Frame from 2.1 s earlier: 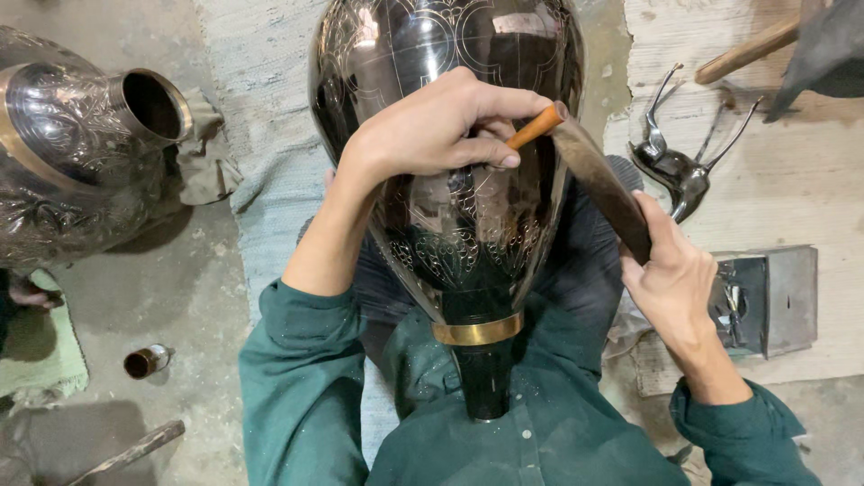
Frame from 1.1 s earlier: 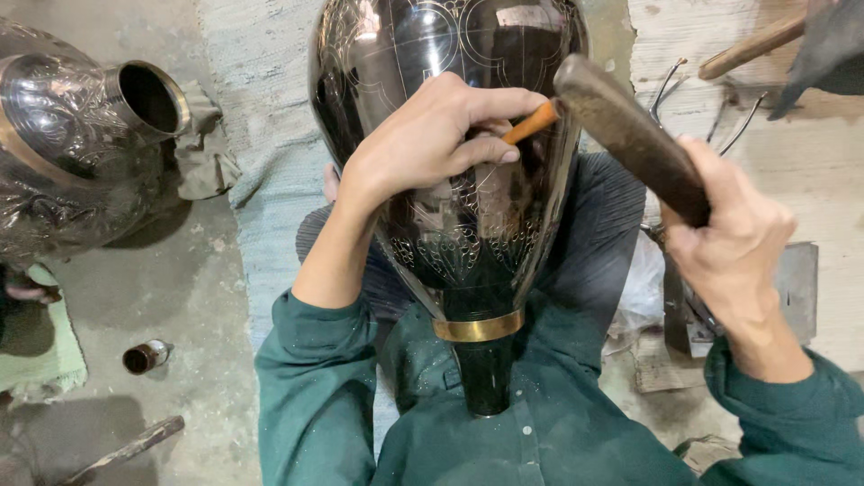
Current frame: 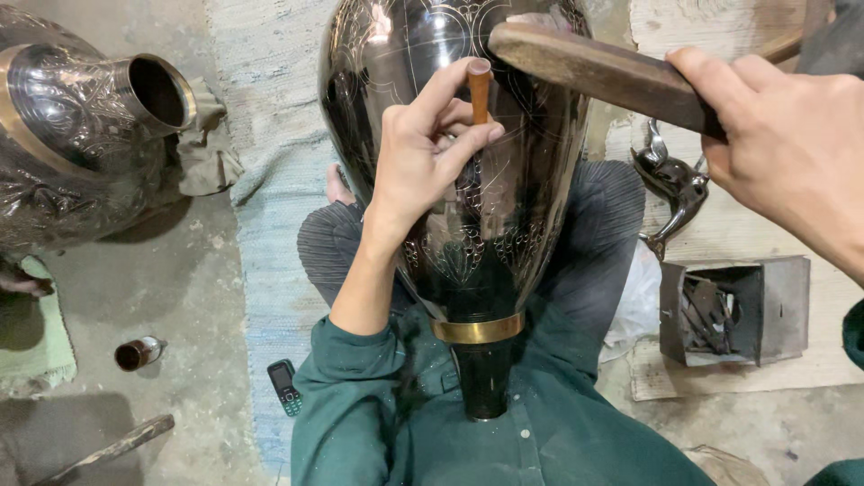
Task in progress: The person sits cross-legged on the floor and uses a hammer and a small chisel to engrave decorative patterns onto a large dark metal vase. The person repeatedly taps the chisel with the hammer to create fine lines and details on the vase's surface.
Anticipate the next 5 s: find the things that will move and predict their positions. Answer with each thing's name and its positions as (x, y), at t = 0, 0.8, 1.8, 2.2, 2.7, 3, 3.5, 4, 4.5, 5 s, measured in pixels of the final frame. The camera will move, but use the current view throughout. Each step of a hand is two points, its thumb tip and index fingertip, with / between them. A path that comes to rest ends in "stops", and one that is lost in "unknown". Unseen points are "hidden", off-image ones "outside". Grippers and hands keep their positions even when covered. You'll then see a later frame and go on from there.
small orange-handled chisel: (479, 99) (493, 115) (534, 127) (500, 121) (525, 129) (517, 130) (534, 154) (456, 100) (449, 98) (466, 98)
flat wooden mallet stick: (614, 77) (634, 104) (722, 108) (670, 82) (673, 114) (643, 140) (723, 160) (684, 151) (615, 109) (616, 45)
left hand: (496, 129)/(477, 61) (505, 147)/(506, 79) (529, 152)/(559, 94) (507, 150)/(502, 86) (518, 161)/(534, 104) (515, 163)/(531, 104) (518, 183)/(551, 133) (483, 127)/(478, 82) (474, 120)/(444, 62) (479, 120)/(460, 59)
right hand: (710, 129)/(681, 57) (701, 157)/(695, 97) (690, 174)/(718, 119) (710, 150)/(709, 84) (695, 181)/(715, 113) (697, 191)/(709, 129) (677, 206)/(725, 158) (671, 210)/(707, 159) (683, 168)/(668, 91) (716, 82)/outside

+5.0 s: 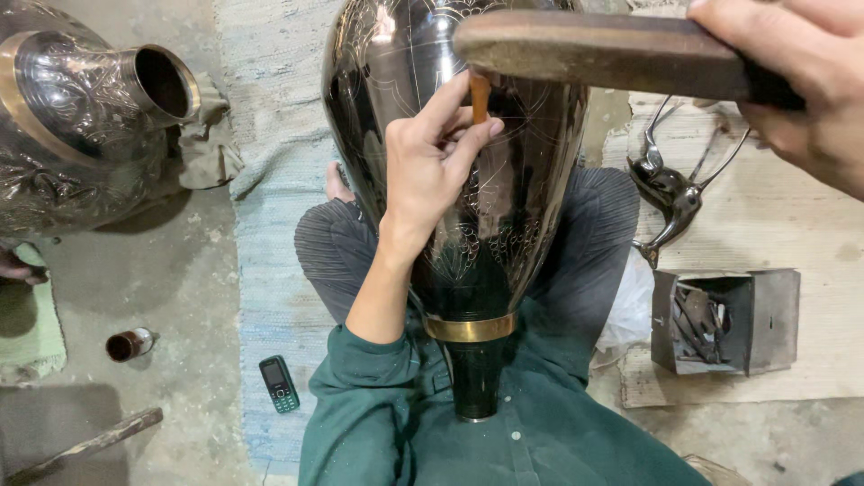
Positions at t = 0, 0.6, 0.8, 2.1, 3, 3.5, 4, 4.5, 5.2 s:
small orange-handled chisel: (479, 101) (452, 123) (466, 106) (559, 117) (527, 93) (491, 92) (494, 93) (465, 111) (454, 113)
flat wooden mallet stick: (628, 55) (577, 79) (605, 65) (640, 190) (656, 148) (731, 64) (711, 44) (618, 95) (564, 60)
left hand: (491, 123)/(476, 63) (478, 127)/(446, 102) (486, 119)/(458, 72) (539, 147)/(574, 99) (526, 129)/(536, 69) (504, 121)/(494, 54) (506, 120)/(495, 61) (487, 132)/(461, 79) (478, 126)/(451, 96)
right hand: (723, 94)/(697, 12) (702, 78)/(643, 22) (709, 91)/(666, 29) (642, 233)/(671, 197) (695, 201)/(715, 149) (708, 138)/(731, 61) (733, 96)/(720, 13) (702, 134)/(680, 67) (687, 90)/(645, 34)

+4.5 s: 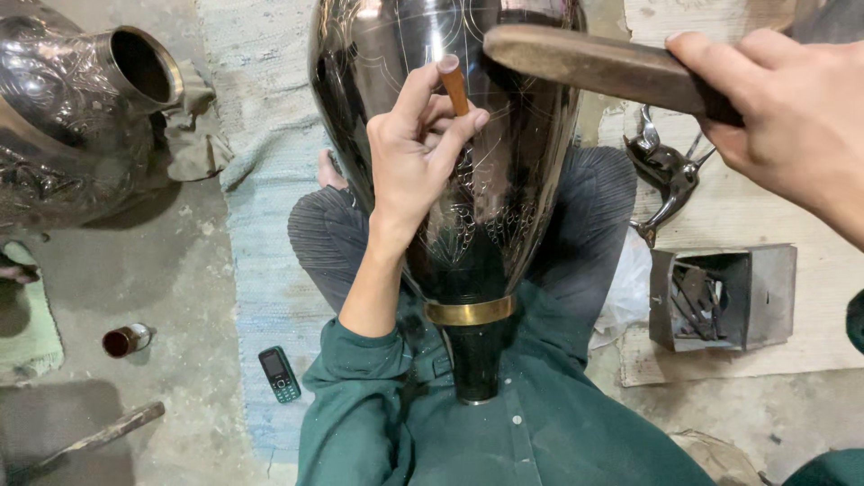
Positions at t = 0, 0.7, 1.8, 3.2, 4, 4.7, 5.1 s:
small orange-handled chisel: (456, 90) (446, 92) (424, 121) (511, 64) (531, 64) (533, 84) (473, 92)
flat wooden mallet stick: (614, 70) (558, 31) (569, 61) (703, 55) (632, 123) (651, 113) (614, 115)
left hand: (479, 112)/(452, 57) (470, 106)/(442, 75) (455, 114)/(433, 120) (512, 108)/(517, 58) (515, 106)/(552, 29) (519, 121)/(545, 46) (491, 121)/(477, 56)
right hand: (700, 108)/(678, 38) (686, 61)/outside (689, 35)/(633, 12) (705, 124)/(739, 51) (651, 180)/(672, 133) (691, 182)/(703, 115) (677, 172)/(670, 98)

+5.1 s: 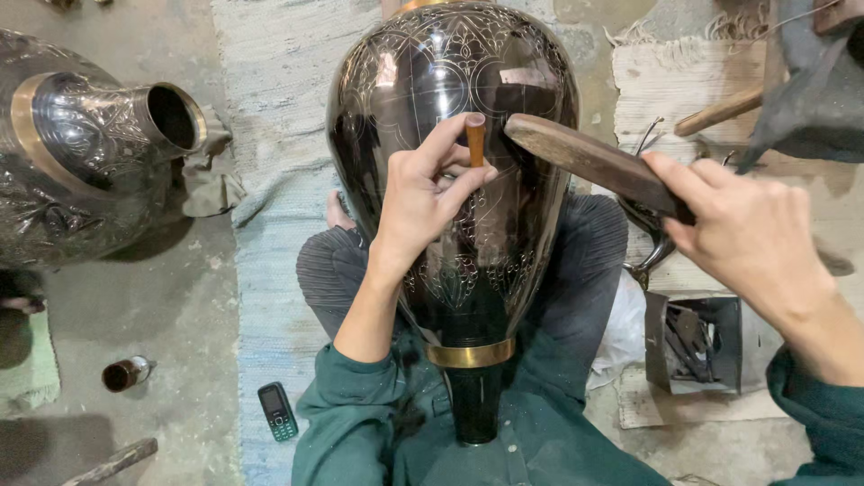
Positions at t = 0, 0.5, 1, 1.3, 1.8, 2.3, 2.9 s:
small orange-handled chisel: (475, 144) (484, 150) (449, 179) (448, 184) (468, 171) (492, 165) (477, 183)
flat wooden mallet stick: (602, 165) (612, 126) (600, 134) (571, 124) (565, 124) (617, 137) (574, 126)
left hand: (491, 169)/(479, 114) (490, 168)/(483, 124) (474, 182)/(442, 159) (473, 186)/(439, 165) (484, 182)/(468, 160) (497, 187)/(495, 152) (493, 193)/(480, 168)
right hand: (661, 217)/(651, 153) (707, 166)/(675, 87) (678, 171)/(659, 107) (665, 142)/(625, 92) (700, 135)/(639, 80) (698, 168)/(686, 102) (677, 154)/(649, 102)

